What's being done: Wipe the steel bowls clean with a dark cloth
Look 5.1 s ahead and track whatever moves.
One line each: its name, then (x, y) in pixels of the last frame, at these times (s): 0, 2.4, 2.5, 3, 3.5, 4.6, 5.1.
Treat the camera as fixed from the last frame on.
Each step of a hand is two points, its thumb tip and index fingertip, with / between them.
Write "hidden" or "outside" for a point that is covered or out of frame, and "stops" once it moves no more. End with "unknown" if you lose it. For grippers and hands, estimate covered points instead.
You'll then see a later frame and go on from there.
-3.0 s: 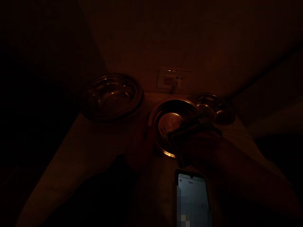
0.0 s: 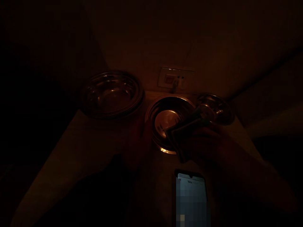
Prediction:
left hand: (151, 118)/(154, 112) (152, 120)/(154, 121) (150, 116)/(151, 118) (152, 120)/(151, 112) (155, 121)/(153, 111) (157, 123)/(155, 114) (156, 121)/(156, 113)
right hand: (187, 149)/(179, 151) (179, 150)/(168, 146) (182, 151)/(170, 148) (195, 146)/(182, 146) (196, 144)/(185, 148) (184, 149)/(178, 152) (185, 146)/(178, 150)

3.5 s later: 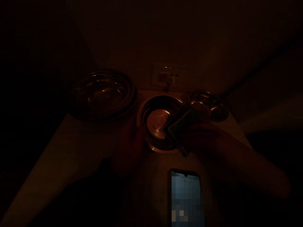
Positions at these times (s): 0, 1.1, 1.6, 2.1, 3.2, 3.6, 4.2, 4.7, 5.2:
medium round steel bowl: (161, 122) (166, 121) (164, 121) (162, 120) (164, 118) (164, 118) stops
right hand: (190, 143)/(179, 148) (178, 149)/(173, 152) (179, 146)/(173, 150) (185, 142)/(177, 146) (179, 146)/(174, 150) (175, 147)/(167, 150) (172, 146)/(165, 149) (174, 145)/(165, 145) (172, 148)/(163, 143)

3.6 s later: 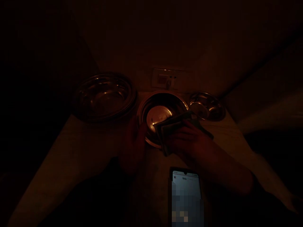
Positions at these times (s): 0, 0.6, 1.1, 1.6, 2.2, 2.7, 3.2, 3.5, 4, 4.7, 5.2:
left hand: (146, 121)/(145, 112) (145, 121)/(144, 111) (146, 121)/(143, 112) (145, 121)/(144, 115) (146, 124)/(143, 117) (141, 120)/(145, 116) (143, 120)/(149, 121) (145, 121)/(149, 120) (145, 121)/(150, 122) (146, 122)/(151, 121) (147, 122)/(152, 124)
right hand: (173, 146)/(167, 149) (171, 146)/(164, 148) (173, 144)/(165, 145) (171, 147)/(163, 143) (174, 145)/(167, 143) (173, 146)/(167, 144) (170, 146)/(164, 147) (171, 147)/(168, 149) (168, 146)/(163, 148) (171, 144)/(164, 145) (177, 144)/(174, 148)

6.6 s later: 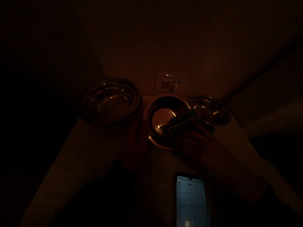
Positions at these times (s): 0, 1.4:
left hand: (146, 121)/(148, 119) (148, 127)/(153, 126)

